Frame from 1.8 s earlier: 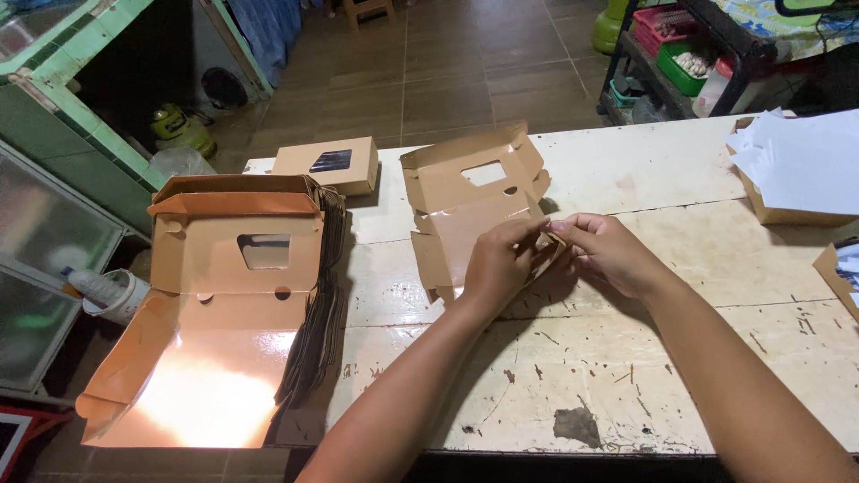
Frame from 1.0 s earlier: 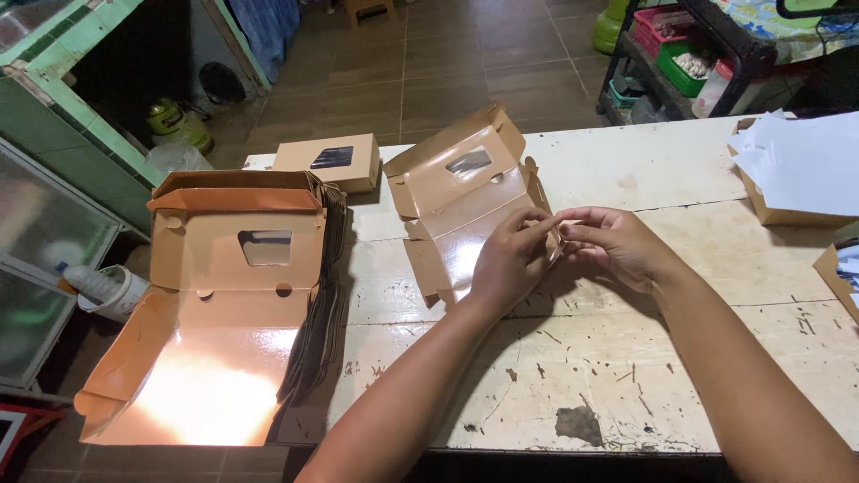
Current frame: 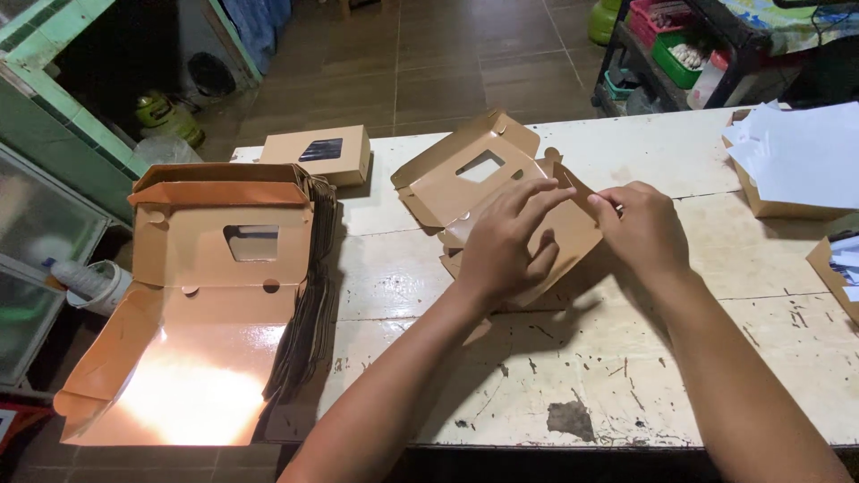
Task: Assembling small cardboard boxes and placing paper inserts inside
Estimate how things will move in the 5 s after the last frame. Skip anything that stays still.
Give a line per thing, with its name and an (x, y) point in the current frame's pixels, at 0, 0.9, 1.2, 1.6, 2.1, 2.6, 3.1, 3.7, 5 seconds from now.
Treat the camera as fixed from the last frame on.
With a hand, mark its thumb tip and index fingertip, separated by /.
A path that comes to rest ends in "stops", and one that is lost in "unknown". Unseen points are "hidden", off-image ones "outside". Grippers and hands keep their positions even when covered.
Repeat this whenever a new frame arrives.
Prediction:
brown cardboard box with window lid: (499, 201) (461, 267) (454, 268) (454, 267) (458, 265) (556, 187) (533, 174) (502, 185) (499, 189)
left hand: (545, 235)/(572, 190) (544, 246)/(549, 230) (535, 247)/(540, 233) (534, 241)/(540, 232) (546, 246)/(560, 220) (522, 271)/(546, 249) (518, 237)/(536, 225) (528, 219)/(526, 218) (538, 228)/(545, 228)
right hand: (597, 199)/(597, 196) (558, 236)/(558, 233) (554, 242)/(558, 230) (561, 243)/(557, 234) (569, 229)/(565, 223) (664, 191)/(659, 190) (578, 228)/(586, 200) (588, 207)/(584, 208) (556, 236)/(581, 221)

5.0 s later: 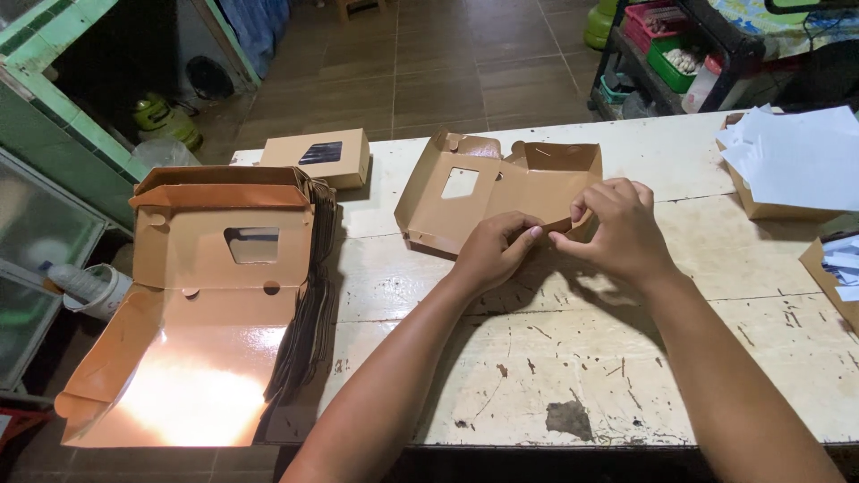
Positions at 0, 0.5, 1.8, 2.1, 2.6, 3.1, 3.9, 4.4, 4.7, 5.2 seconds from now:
brown cardboard box with window lid: (499, 190) (502, 189) (556, 178) (573, 181) (560, 176) (612, 220) (605, 218) (612, 213) (599, 191) (551, 172)
left hand: (538, 229)/(545, 229) (536, 226)/(546, 220) (530, 230)/(532, 208) (496, 189)/(471, 184) (513, 195)/(513, 187) (533, 214)/(536, 181) (525, 212)/(524, 177) (526, 217)/(527, 183) (520, 211)/(524, 200) (530, 215)/(509, 244)
right hand: (556, 238)/(581, 222) (566, 235)/(584, 215) (560, 226)/(562, 222) (561, 229)/(557, 225) (535, 237)/(531, 232) (540, 228)/(547, 195) (591, 265)/(596, 247) (534, 223)/(546, 212) (528, 223)/(545, 215) (551, 238)/(549, 230)

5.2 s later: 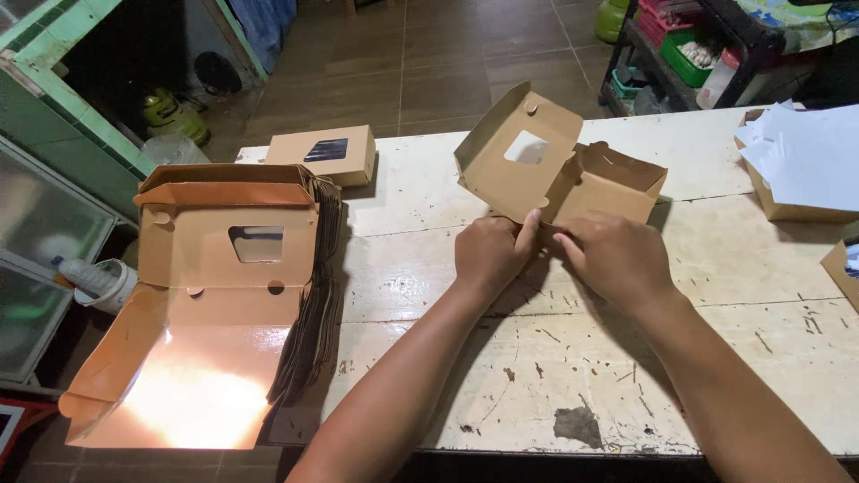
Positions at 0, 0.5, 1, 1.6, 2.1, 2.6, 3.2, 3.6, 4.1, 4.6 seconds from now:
brown cardboard box with window lid: (561, 172) (563, 167) (564, 165) (516, 159) (539, 177) (541, 181) (555, 154) (533, 167) (532, 165) (536, 156)
left hand: (538, 216)/(516, 245) (536, 214)/(512, 249) (535, 210)/(517, 240) (458, 191)/(474, 205) (459, 185)/(473, 195) (470, 176)/(449, 169) (562, 240)/(559, 230) (553, 240)/(544, 204) (554, 234)/(544, 233) (553, 224)/(541, 230)
right hand: (561, 240)/(558, 232) (560, 239)/(557, 233) (548, 238)/(550, 233) (568, 206)/(567, 188) (594, 186)/(594, 188) (597, 191)/(597, 208) (580, 200)/(580, 215) (571, 211)/(565, 236) (576, 239)/(563, 227) (558, 218)/(557, 197)

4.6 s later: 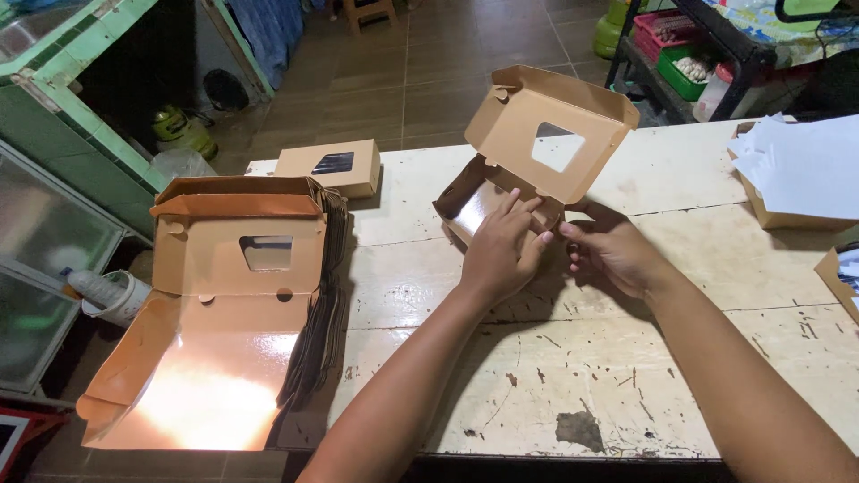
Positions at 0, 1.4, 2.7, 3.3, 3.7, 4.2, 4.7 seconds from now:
brown cardboard box with window lid: (533, 168) (530, 164) (506, 194) (490, 205) stops
left hand: (550, 233)/(539, 238) (546, 230)/(547, 218) (559, 247)/(544, 215) (553, 229)/(551, 224) (545, 228)/(547, 226) (539, 220)/(543, 221) (538, 219)/(542, 223)
right hand: (555, 227)/(554, 207) (551, 229)/(559, 208) (558, 219)/(571, 221) (563, 216)/(568, 217) stops

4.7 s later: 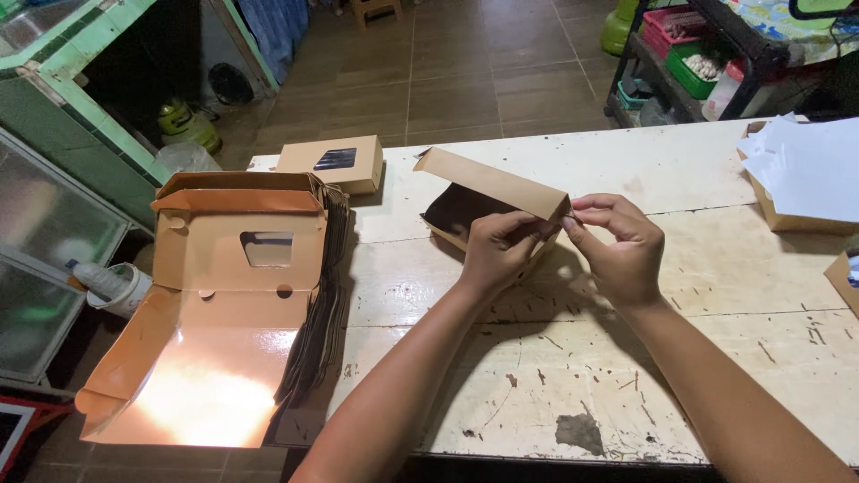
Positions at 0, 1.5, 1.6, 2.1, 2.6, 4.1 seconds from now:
brown cardboard box with window lid: (489, 201) (488, 201) (488, 201) (485, 208) (487, 208) (577, 207)
left hand: (544, 218)/(548, 222) (546, 228)/(550, 226) (548, 227)/(549, 222) (542, 230)/(544, 225) (547, 238)/(549, 243) (516, 208)/(503, 211)
right hand: (561, 219)/(568, 215) (561, 216)/(571, 214) (559, 218)/(567, 216) (554, 228)/(563, 217) (553, 234)/(568, 226) (556, 247)/(567, 263)

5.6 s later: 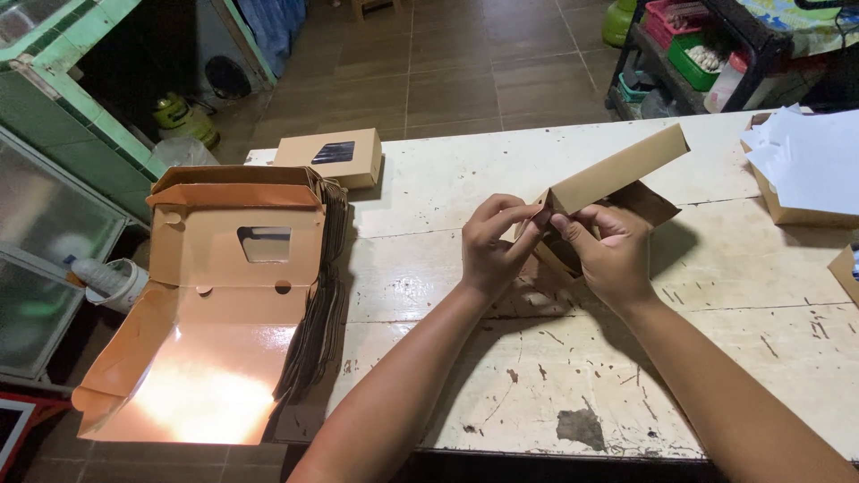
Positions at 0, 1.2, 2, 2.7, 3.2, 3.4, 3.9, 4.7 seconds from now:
brown cardboard box with window lid: (604, 195) (598, 191) (548, 177) (544, 173) (530, 192) (531, 192) (537, 202) (558, 201)
white paper insert sheet: (821, 161) (821, 161) (821, 161) (821, 161) (821, 161) (829, 160) (820, 145) (547, 260)
left hand: (544, 216)/(540, 209) (557, 221)/(557, 208) (513, 194)/(474, 155) (491, 198)/(463, 161) (478, 204)/(462, 156) (487, 197)/(479, 162) (488, 202)/(476, 168) (496, 202)/(488, 166)
right hand: (555, 217)/(561, 225) (553, 220)/(560, 213) (527, 268)/(527, 234) (517, 266)/(515, 243) (723, 187)/(757, 157) (762, 212)/(778, 179) (849, 137)/(846, 137) (527, 302)/(526, 276)

